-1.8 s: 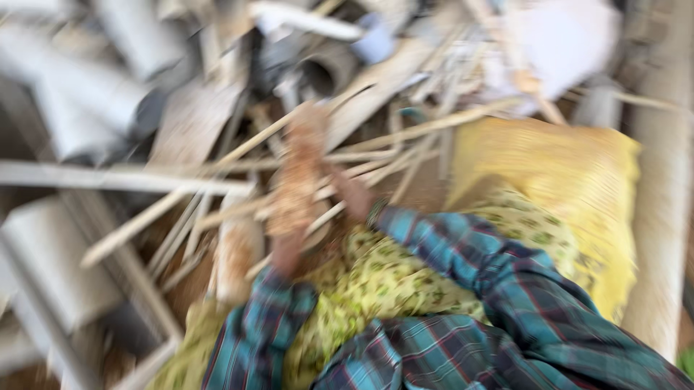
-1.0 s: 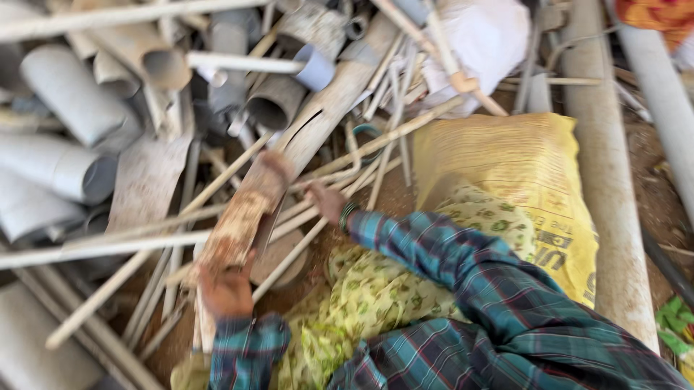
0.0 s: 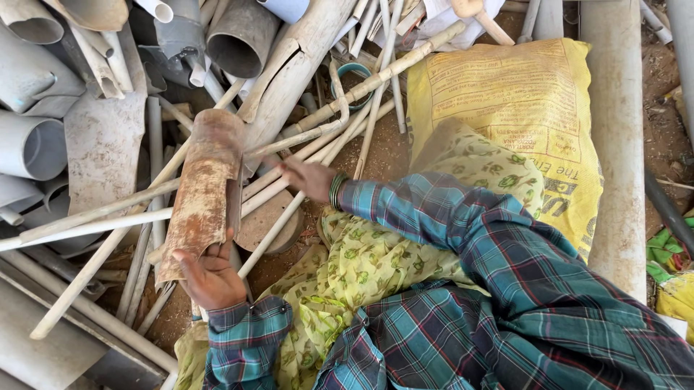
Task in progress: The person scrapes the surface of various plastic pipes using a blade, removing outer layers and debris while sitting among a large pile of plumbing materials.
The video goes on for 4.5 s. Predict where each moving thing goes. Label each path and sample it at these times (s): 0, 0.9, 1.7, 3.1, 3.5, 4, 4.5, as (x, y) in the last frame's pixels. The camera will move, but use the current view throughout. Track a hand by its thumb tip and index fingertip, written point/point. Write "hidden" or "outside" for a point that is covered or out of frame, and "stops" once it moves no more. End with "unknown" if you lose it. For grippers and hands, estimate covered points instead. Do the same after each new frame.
red scraping blade: (260, 166) hidden (254, 173) hidden (198, 210) (211, 198) (226, 193)
left hand: (173, 258)/(190, 231) (185, 248)/(192, 236) (194, 245)/(184, 240) (192, 251)/(188, 244) (189, 248)/(181, 245) (184, 244)/(186, 248) (184, 250)/(189, 244)
right hand: (287, 176)/(284, 166) (283, 181)/(280, 170) (275, 186)/(267, 171) (272, 193)/(266, 179) (275, 220)/(260, 206) (269, 207)/(259, 196) (277, 204)/(273, 196)

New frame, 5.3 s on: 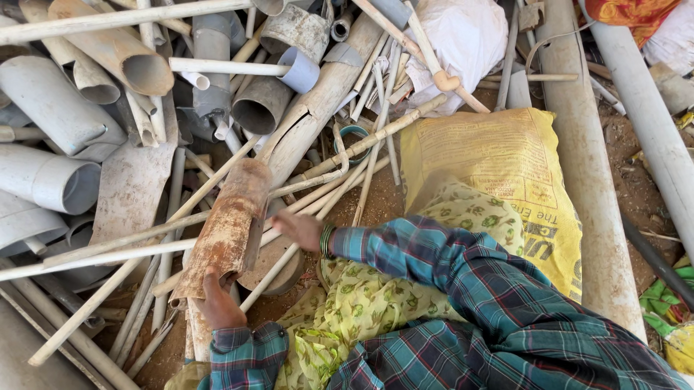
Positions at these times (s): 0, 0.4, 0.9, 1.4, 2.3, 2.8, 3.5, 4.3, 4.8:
red scraping blade: hidden hidden hidden hidden (251, 184) (250, 201) hidden hidden (212, 227)
left hand: (209, 272)/(206, 275) (215, 269)/(208, 273) (216, 262)/(210, 273) (224, 259)/(225, 252) (214, 258)/(222, 253) (215, 260)/(223, 255) (208, 261)/(217, 256) (206, 266)/(215, 255) (226, 253)/(231, 251)
right hand: (282, 224)/(282, 212) (292, 196)/(299, 195) (280, 205)/(282, 200) (299, 217)/(300, 211) (279, 209)/(282, 215) (276, 219)/(279, 225) (269, 219)/(272, 221) (270, 240)/(270, 240) (270, 234)/(264, 231)

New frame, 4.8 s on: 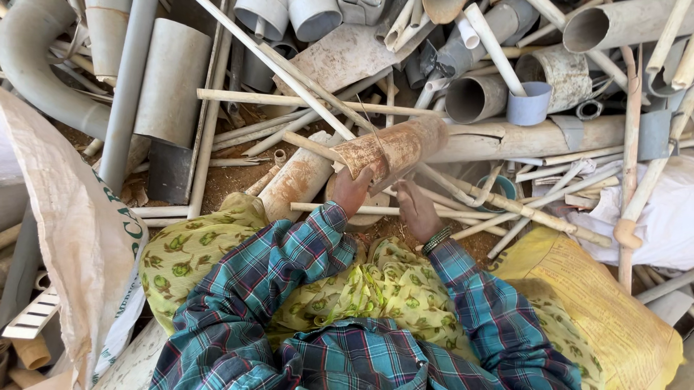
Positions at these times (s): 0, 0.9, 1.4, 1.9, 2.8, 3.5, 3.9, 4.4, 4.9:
rust-stained broken pipe piece: (390, 152) (394, 148) (392, 146) (389, 143) (387, 143) (387, 135) (393, 136) (398, 134) (400, 148)
red scraping blade: (376, 141) hidden hidden hidden (414, 134) hidden hidden hidden (438, 124)
left hand: (372, 167)/(371, 170) (381, 171)/(376, 179) (374, 166)/(370, 174) (367, 162)/(369, 163) (364, 158)/(367, 161) (358, 154)/(364, 157) (376, 168)/(373, 167) (386, 179)/(381, 171) (390, 195)/(407, 172)
right hand: (405, 189)/(399, 181) (416, 182)/(412, 185) (410, 191)/(407, 178) (404, 183)/(398, 183) (415, 179)/(411, 192) (421, 176)/(419, 173) (415, 189)/(413, 175) (430, 177)/(423, 173) (443, 171)/(432, 172)

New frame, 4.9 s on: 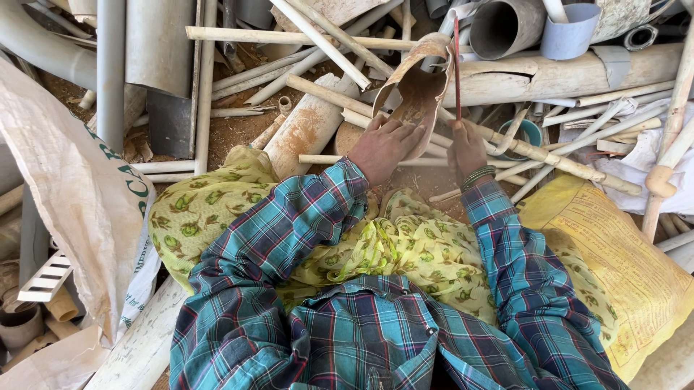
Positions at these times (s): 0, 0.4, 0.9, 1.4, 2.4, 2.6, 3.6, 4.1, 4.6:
rust-stained broken pipe piece: (414, 95) (414, 94) (398, 88) (393, 78) (379, 74) outside hidden hidden hidden
red scraping blade: (457, 67) (454, 68) (452, 66) (450, 65) (466, 65) (459, 82) (530, 118) (533, 179) (537, 182)
long thin pipe with bent end: (374, 62) (374, 62) (374, 62) (374, 62) (374, 62) (374, 62) (374, 62) (447, 88) (425, 59)
left hand: (402, 149)/(421, 123) (402, 154)/(419, 127) (366, 87)/(372, 101) (336, 80)/(353, 84) (333, 74)/(345, 73) (242, 4)/(268, 7) (472, 154)/(484, 138) (450, 146)/(455, 145) unknown
right hand: (459, 122)/(447, 123) (457, 124)/(446, 125) (447, 122)/(446, 116) (448, 123)/(445, 120) (469, 126)/(459, 124) (463, 142)/(454, 137) (523, 146)/(523, 137) (579, 157)/(560, 158) (582, 164)/(561, 162)

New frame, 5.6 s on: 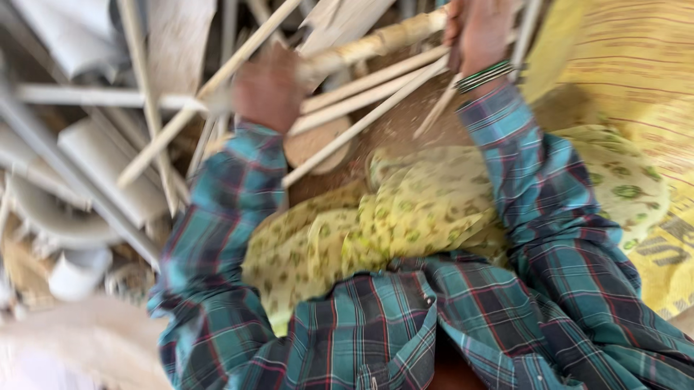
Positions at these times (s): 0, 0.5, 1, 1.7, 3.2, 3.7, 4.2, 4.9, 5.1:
red scraping blade: (455, 54) (361, 103) (277, 146) hidden (285, 149) (284, 143) (266, 147) (304, 128) (302, 132)
jointed beige pipe with grey end: (347, 52) (127, 265) (115, 308) (97, 279) (112, 274) (102, 278) (122, 247) (109, 262) (85, 292)
left hand: (300, 85)/(289, 54) (86, 229)/(97, 207) (99, 225)/(54, 240) (161, 192)/(147, 173) (172, 187)/(167, 174) (150, 190)/(132, 183) (169, 174)/(154, 166) (164, 175)/(159, 168) (155, 193)/(150, 185)
right hand: outside/(455, 11) (372, 69)/(369, 93) (310, 171)/(305, 152) (297, 188)/(293, 176) (313, 179)/(307, 159) (316, 181)/(316, 174) (313, 184)/(313, 168) (322, 156)/(319, 136) (314, 157)/(311, 131)

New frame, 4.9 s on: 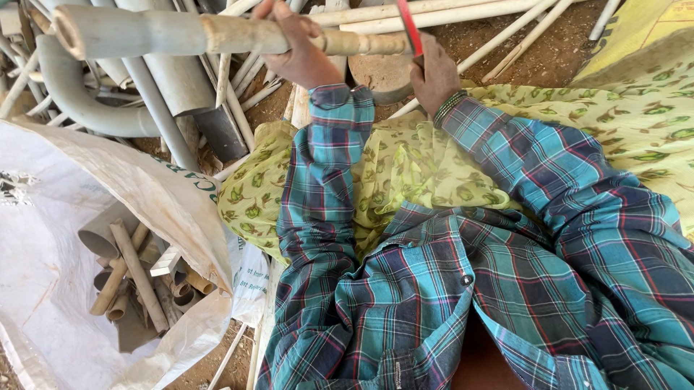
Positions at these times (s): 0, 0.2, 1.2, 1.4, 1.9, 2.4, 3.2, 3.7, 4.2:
red scraping blade: (409, 26) (417, 19) (398, 47) (413, 38) (406, 48) (403, 43) (416, 38) (424, 32) (405, 48)
jointed beige pipe with grey end: (247, 35) (243, 33) (245, 30) (247, 33) (313, 24) (290, 19) (337, 20) stops
left hand: (283, 4)/outside (281, 8)/(276, 0) (280, 6)/(297, 21) (281, 15)/(284, 19) (296, 14)/(262, 5) (295, 14)/(247, 13) outside outside/(240, 5) outside/(235, 7)
right hand: (415, 64)/(420, 40) (416, 55)/(430, 18) (414, 79)/(415, 74) (417, 73)/(422, 65) (420, 79)/(425, 69) (416, 78)/(422, 72) (419, 69)/(425, 64) (424, 60)/(428, 57) (420, 80)/(422, 73)

